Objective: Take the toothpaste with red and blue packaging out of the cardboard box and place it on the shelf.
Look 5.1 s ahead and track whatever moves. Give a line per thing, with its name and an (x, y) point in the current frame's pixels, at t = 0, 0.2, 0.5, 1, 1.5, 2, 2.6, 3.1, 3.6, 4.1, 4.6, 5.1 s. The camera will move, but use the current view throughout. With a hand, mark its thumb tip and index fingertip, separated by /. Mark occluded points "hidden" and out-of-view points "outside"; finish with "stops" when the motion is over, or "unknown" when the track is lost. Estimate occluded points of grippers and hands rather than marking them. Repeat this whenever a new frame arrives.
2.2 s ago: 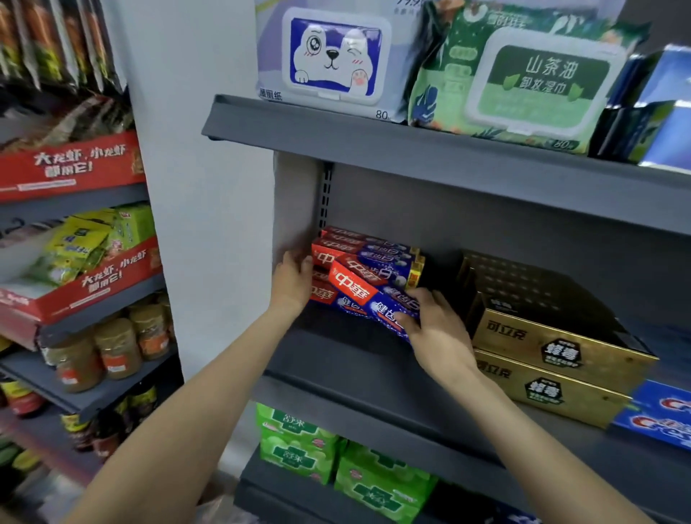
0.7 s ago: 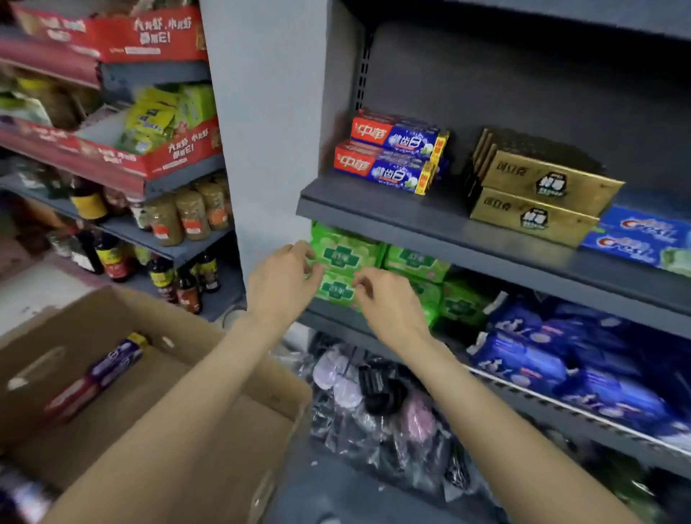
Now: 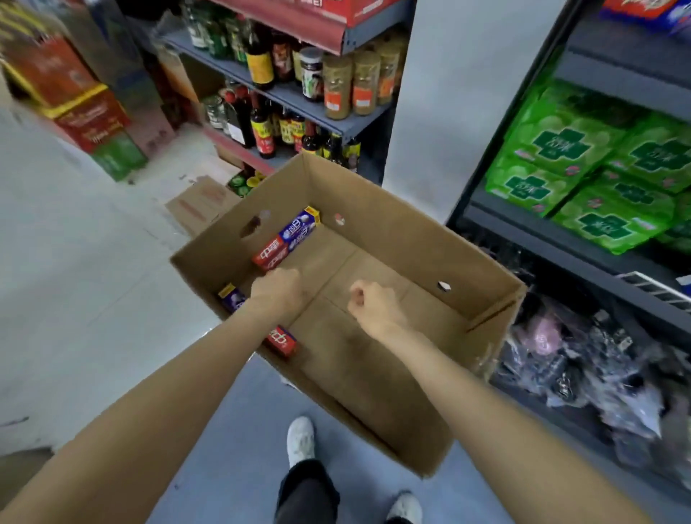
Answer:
red and blue toothpaste box: (287, 239) (287, 239) (287, 239) (288, 230) (306, 249) (473, 204) outside outside outside stops
red and blue toothpaste box: (258, 321) (258, 321) (260, 317) (339, 277) (363, 249) (549, 229) outside outside outside outside outside outside
left hand: (294, 287)/(290, 281) (269, 304)/(271, 287) (242, 321)/(267, 293) (292, 242)/(291, 221) (311, 251)/(297, 246) (469, 203)/(458, 203) outside outside outside outside outside outside
right hand: (352, 298)/(348, 293) (302, 313)/(311, 299) (267, 336)/(281, 311) (333, 291)/(349, 289) (357, 270)/(368, 268) (560, 222)/(517, 222) outside outside outside outside outside outside

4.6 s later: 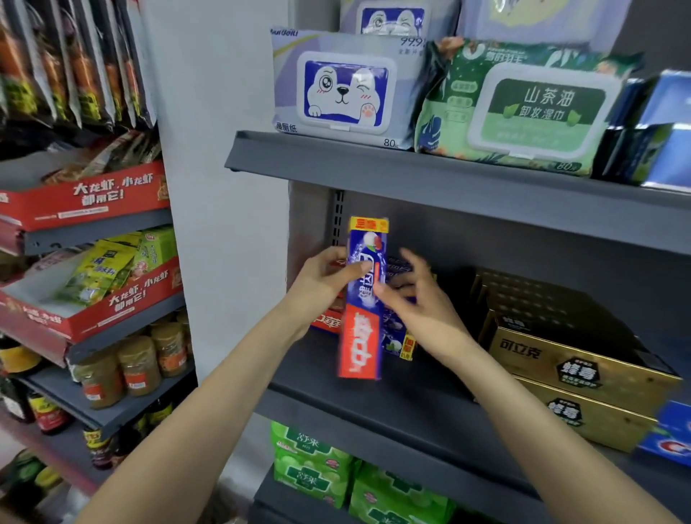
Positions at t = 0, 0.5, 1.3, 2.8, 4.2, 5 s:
red and blue toothpaste box: (364, 298) (373, 306) (372, 309) (363, 306) (355, 305) (349, 304)
left hand: (369, 263)/(363, 257) (359, 321)/(351, 293) (358, 307)/(325, 256) (347, 324)/(350, 257) (356, 328)/(375, 265) (348, 325)/(368, 263)
right hand: (370, 281)/(397, 244) (403, 298)/(413, 288) (398, 326)/(427, 288) (369, 328)/(405, 280) (429, 280)/(407, 290) (418, 276)/(394, 292)

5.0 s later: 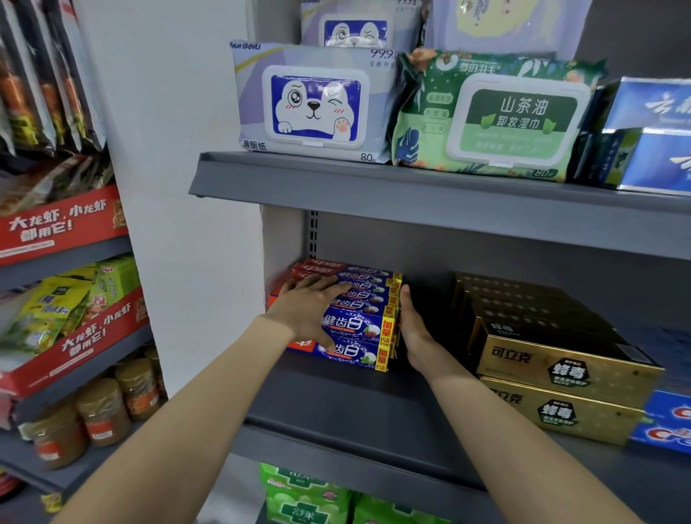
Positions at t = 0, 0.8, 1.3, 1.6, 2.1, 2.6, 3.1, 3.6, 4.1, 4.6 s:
left hand: (336, 345)/(350, 278) (340, 271)/(314, 269) (338, 276)/(315, 269) (318, 272)/(303, 282) (324, 280)/(307, 288) (323, 287)/(320, 296) (324, 286)/(323, 295) (326, 276)/(321, 286) (331, 281)/(327, 293) (373, 359)/(382, 288)
right hand: (402, 286)/(379, 304) (368, 291)/(383, 272) (373, 290)/(380, 280) (403, 299)/(393, 295) (362, 330)/(388, 309) (370, 333)/(411, 292) (355, 333)/(379, 278) (360, 343)/(377, 283) (361, 343)/(378, 282) (387, 353)/(413, 321)

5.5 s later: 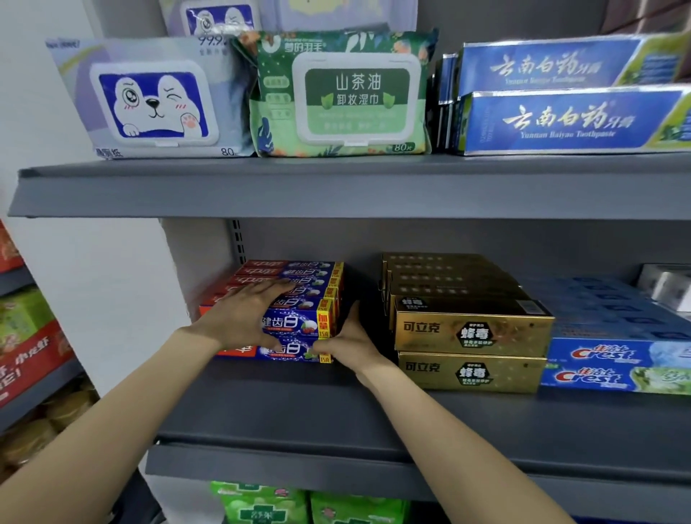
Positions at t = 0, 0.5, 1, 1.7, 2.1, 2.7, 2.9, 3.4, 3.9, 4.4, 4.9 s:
stack of gold toothpaste boxes: (466, 327) (466, 327) (466, 327) (466, 327) (466, 327) (466, 327) (464, 331) (434, 329) (424, 327) stops
left hand: (284, 345)/(296, 277) (283, 345)/(296, 278) (269, 266)/(258, 253) (277, 280)/(264, 268) (290, 284)/(295, 277) (490, 372)/(486, 280) (476, 366)/(478, 278) (440, 356)/(443, 278) (428, 359)/(431, 282) (426, 357)/(426, 276) (421, 353)/(417, 277)
right hand: (304, 353)/(357, 299) (301, 351)/(327, 304) (320, 314)/(329, 282) (320, 280)/(334, 281) (312, 285)/(322, 270) (508, 333)/(510, 285) (516, 363)/(508, 282) (476, 355)/(473, 282) (461, 352)/(476, 269) (455, 351)/(466, 275) (451, 355)/(465, 278)

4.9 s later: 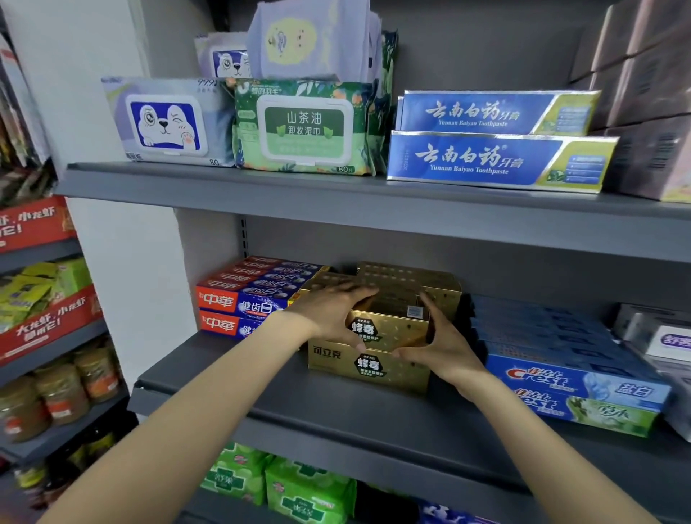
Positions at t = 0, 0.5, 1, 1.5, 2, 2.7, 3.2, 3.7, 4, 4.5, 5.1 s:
stack of gold toothpaste boxes: (370, 331) (367, 329) (362, 332) (356, 327) stops
left hand: (365, 349)/(377, 284) (358, 344)/(360, 279) (360, 319)/(361, 284) (366, 328)/(361, 285) (376, 298)/(378, 281) (320, 274)/(310, 271) (305, 270)/(312, 278) (309, 250)/(314, 262) (372, 267)/(373, 256) (401, 284)/(394, 275) (390, 275)/(383, 275)
right hand: (389, 354)/(420, 289) (431, 298)/(423, 314) (409, 326)/(420, 308) (412, 326)/(417, 313) (432, 327)/(410, 327) (420, 310)/(395, 323) (422, 303)/(397, 315) (417, 294)/(401, 310) (457, 300)/(446, 296) (433, 281)/(441, 280) (414, 280)/(423, 279)

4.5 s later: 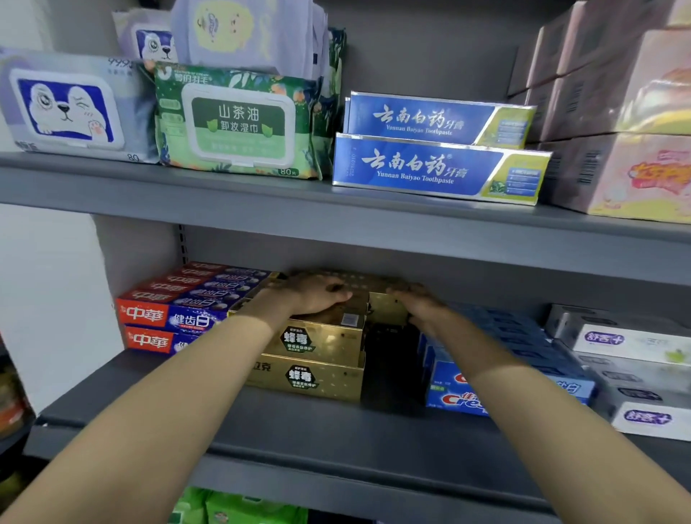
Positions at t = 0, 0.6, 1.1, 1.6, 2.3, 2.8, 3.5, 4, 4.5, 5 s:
left hand: (353, 292)/(346, 282) (341, 283)/(335, 281) (335, 270)/(324, 290) (327, 281)/(327, 278) (291, 275)/(282, 277) (281, 281)/(279, 276) (271, 267)/(275, 280) (265, 242)/(271, 257) (294, 250)/(290, 249) (374, 293)/(379, 290)
right hand: (384, 288)/(393, 286) (366, 287)/(375, 285) (387, 263)/(381, 281) (380, 268)/(358, 290) (351, 288)/(359, 281) (343, 294)/(341, 286) (365, 285)/(345, 297) (337, 280)/(348, 269) (342, 294)/(348, 283) (407, 316)/(404, 305)

